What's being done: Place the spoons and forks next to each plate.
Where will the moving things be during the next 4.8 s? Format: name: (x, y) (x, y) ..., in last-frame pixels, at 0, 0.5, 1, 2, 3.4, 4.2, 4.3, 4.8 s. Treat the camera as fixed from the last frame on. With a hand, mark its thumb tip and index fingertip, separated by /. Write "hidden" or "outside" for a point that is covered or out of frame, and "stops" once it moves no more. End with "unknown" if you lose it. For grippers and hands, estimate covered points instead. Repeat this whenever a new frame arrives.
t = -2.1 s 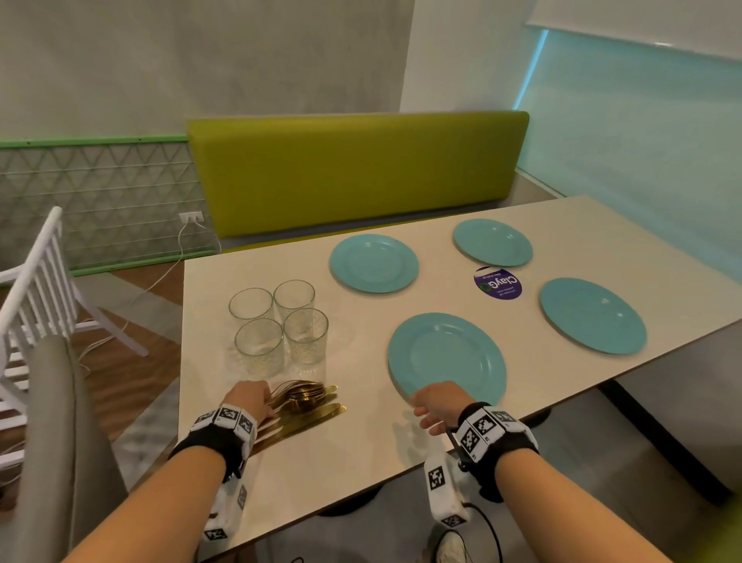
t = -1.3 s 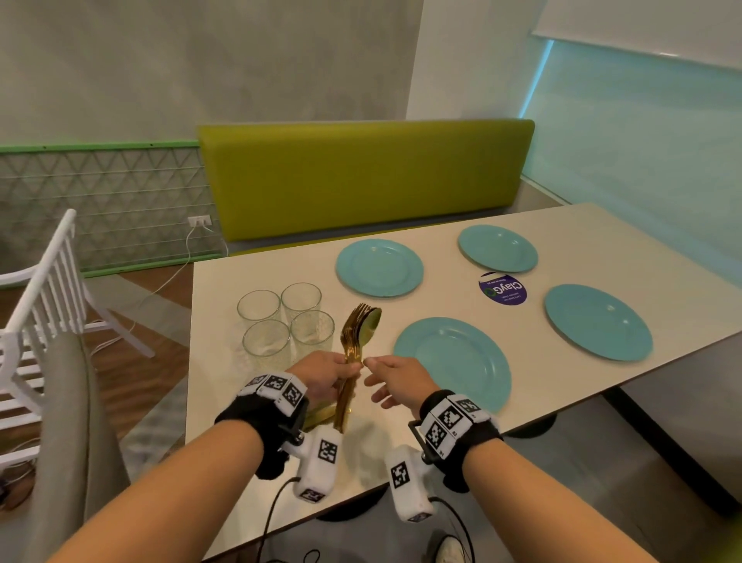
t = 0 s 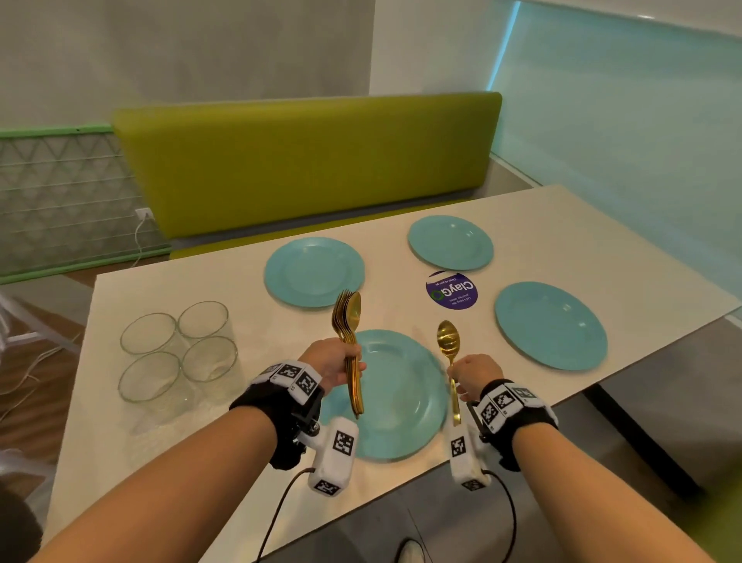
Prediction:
bunch of gold forks and spoons: (350, 344) (384, 318) (390, 317) (453, 297) (478, 273) (472, 262) (468, 259) (431, 243)
gold spoon: (452, 369) (449, 362) (444, 365) (438, 362) stops
gold spoon: hidden hidden hidden hidden hidden (488, 254) (479, 265) (484, 231)
left hand: (358, 351)/(358, 350) (392, 327)/(394, 321) (398, 323)/(399, 318) (459, 306)/(464, 302) (484, 282)/(487, 275) (485, 276)/(486, 271) (486, 275)/(484, 270) (436, 237)/(443, 243)
right hand: (449, 369)/(444, 373) (449, 354)/(453, 357) (443, 361)/(450, 363) (460, 295)/(459, 296) (594, 306)/(591, 315) (487, 259)/(478, 264) (483, 259)/(476, 265) (494, 230)/(490, 234)

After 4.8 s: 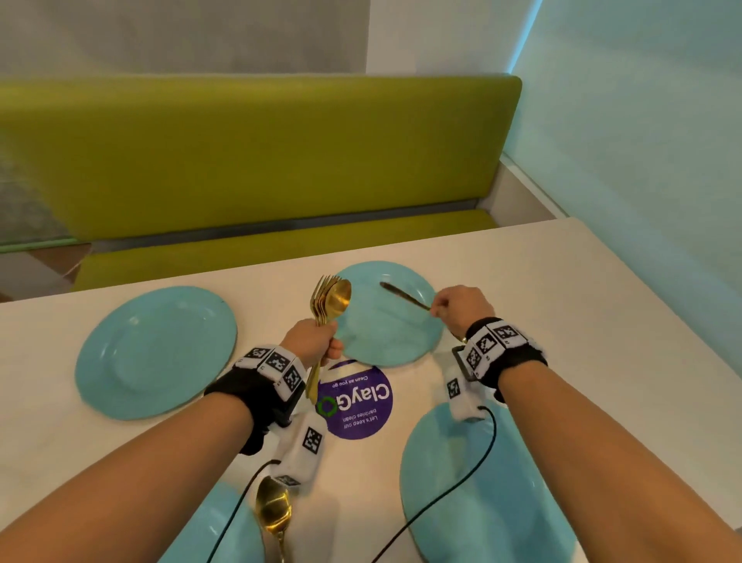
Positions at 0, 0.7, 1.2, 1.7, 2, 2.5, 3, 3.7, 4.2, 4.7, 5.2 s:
bunch of gold forks and spoons: (321, 331) (309, 323) (306, 325) (271, 345) (213, 381) (121, 389) (152, 349) (169, 336) (168, 337) (171, 335) (163, 329)
gold spoon: (424, 306) (447, 294) (438, 291) (443, 301) stops
gold spoon: hidden hidden hidden (298, 340) (233, 398) (225, 390) (252, 336) (248, 329) stops
gold fork: hidden hidden hidden hidden hidden hidden hidden hidden hidden (152, 342) (181, 325)
left hand: (333, 320)/(338, 334) (318, 326)/(323, 327) (311, 331)/(317, 327) (292, 361)/(287, 353) (228, 409)/(230, 386) (130, 388)/(142, 389) (160, 354)/(167, 347) (175, 339)/(183, 333) (177, 343)/(179, 338) (189, 345)/(189, 340) (170, 319)/(179, 332)
right hand: (436, 308)/(432, 312) (457, 307)/(461, 313) (452, 300)/(455, 306) (312, 333)/(308, 331) (241, 398)/(237, 402) (233, 394)/(239, 393) (251, 324)/(269, 330) (253, 333)/(264, 339) (245, 327)/(261, 336) (196, 338)/(194, 331) (243, 320)/(243, 323)

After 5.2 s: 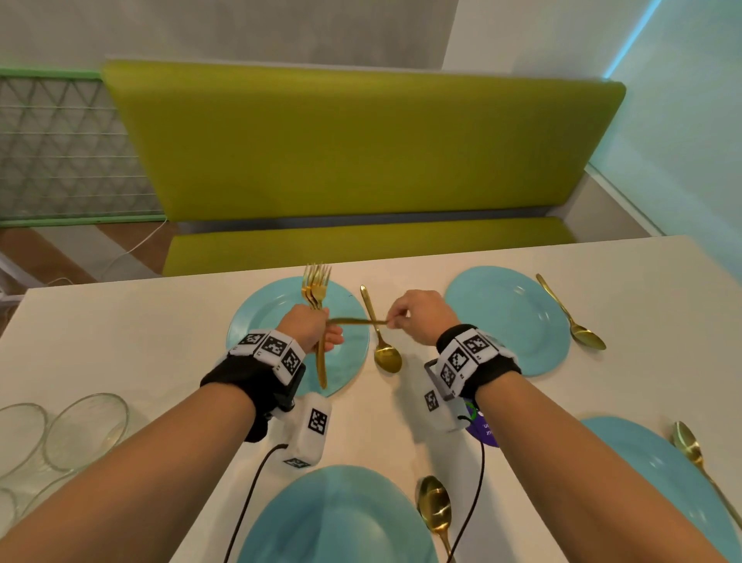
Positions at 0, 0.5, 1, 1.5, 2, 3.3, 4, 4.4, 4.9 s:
bunch of gold forks and spoons: (318, 320) (324, 321) (332, 319) (334, 319) (336, 322) (176, 356) (119, 347) (132, 341) (132, 340)
gold fork: (362, 322) (431, 327) (431, 321) (437, 318) (437, 318) (442, 326) stops
gold fork: hidden hidden hidden hidden hidden (268, 348) (218, 363) (217, 362) (219, 350)
left hand: (323, 312)/(332, 325) (328, 323)/(340, 328) (339, 319)/(348, 327) (343, 318)/(350, 325) (344, 318)/(350, 326) (181, 341)/(193, 341) (129, 345)/(126, 342) (138, 342)/(148, 335) (141, 341)/(145, 334)
right hand: (391, 318)/(387, 322) (439, 328)/(444, 335) (436, 326)/(447, 330) (437, 324)/(454, 325) (436, 322)/(456, 327) (282, 354)/(280, 355) (217, 367)/(234, 367) (221, 363)/(234, 362) (212, 349)/(239, 347)

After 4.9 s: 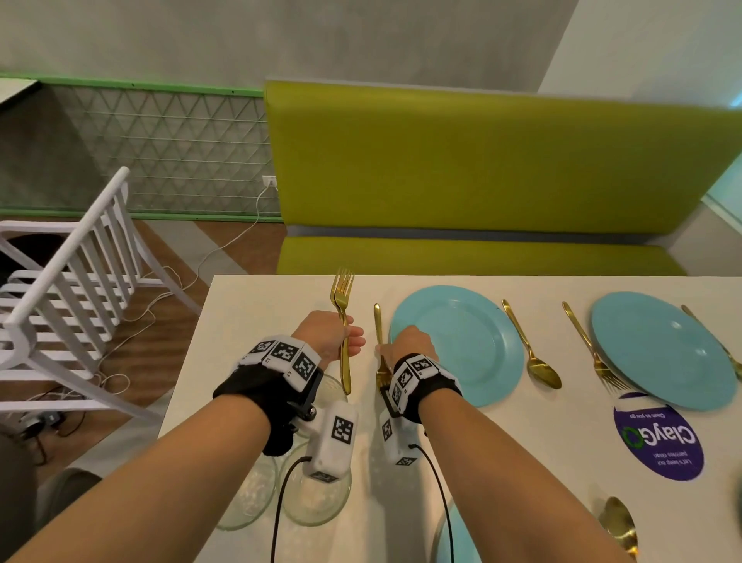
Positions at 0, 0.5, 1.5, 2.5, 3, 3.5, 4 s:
bunch of gold forks and spoons: (343, 329) (345, 328) (474, 385) hidden hidden hidden hidden
gold fork: hidden hidden hidden (622, 512) (646, 524) (646, 535) (643, 537)
left hand: (348, 330)/(356, 325) (349, 330)/(357, 325) (480, 401)/(492, 390) (633, 523)/(636, 503) (667, 542)/(655, 513) (671, 552)/(654, 523) (666, 554)/(648, 523)
right hand: (378, 345)/(397, 346) (377, 343)/(398, 345) (478, 375)/(478, 400) outside outside outside outside

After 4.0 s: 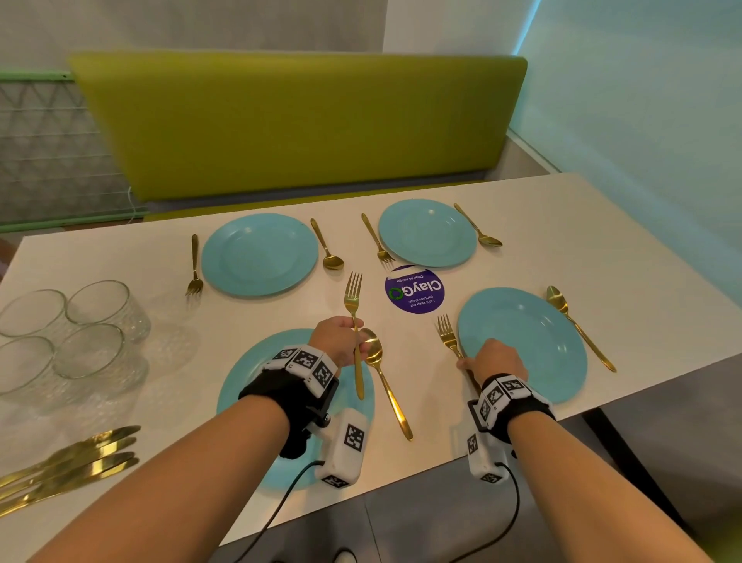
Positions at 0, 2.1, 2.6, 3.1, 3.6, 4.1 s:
gold fork: (459, 354) (452, 370) stops
gold fork: (355, 333) (196, 418) (200, 429) (205, 426) (205, 427) (192, 429)
bunch of gold knives: (66, 469) (66, 469) (66, 469) (66, 469) (66, 469) (42, 474)
left hand: (364, 337)/(364, 327) (157, 373)/(141, 380) (143, 397)/(130, 398) (138, 406)/(124, 410) (114, 428)/(120, 435) (13, 481)/(32, 462)
right hand: (460, 361)/(483, 362) (188, 416)/(200, 424) (197, 433)/(219, 428) (202, 433)/(233, 423) (202, 430)/(236, 417) (168, 441)/(208, 424)

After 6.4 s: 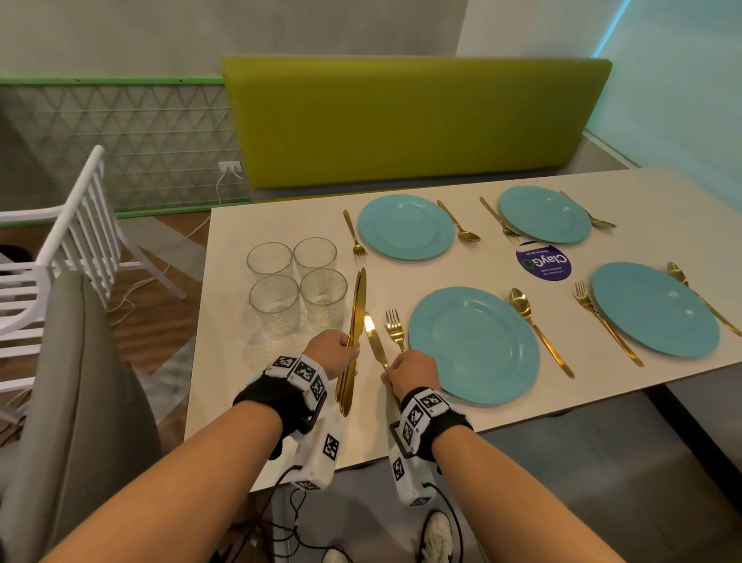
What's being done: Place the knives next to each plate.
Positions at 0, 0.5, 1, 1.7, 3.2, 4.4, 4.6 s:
bunch of gold knives: (352, 342) (349, 336) (359, 337) (421, 330) (667, 223) (670, 236) (675, 235)
gold knife: (384, 362) (388, 353) (393, 355) (390, 342) stops
left hand: (360, 349)/(360, 357) (361, 345)/(362, 353) (366, 348)/(368, 357) (415, 342)/(414, 351) (548, 281)/(550, 284) stops
right hand: (387, 372)/(393, 374) (392, 363)/(398, 366) (395, 367)/(402, 371) (415, 330)/(423, 344) (585, 327)/(586, 333) (596, 324)/(596, 331) (595, 316)/(596, 326)

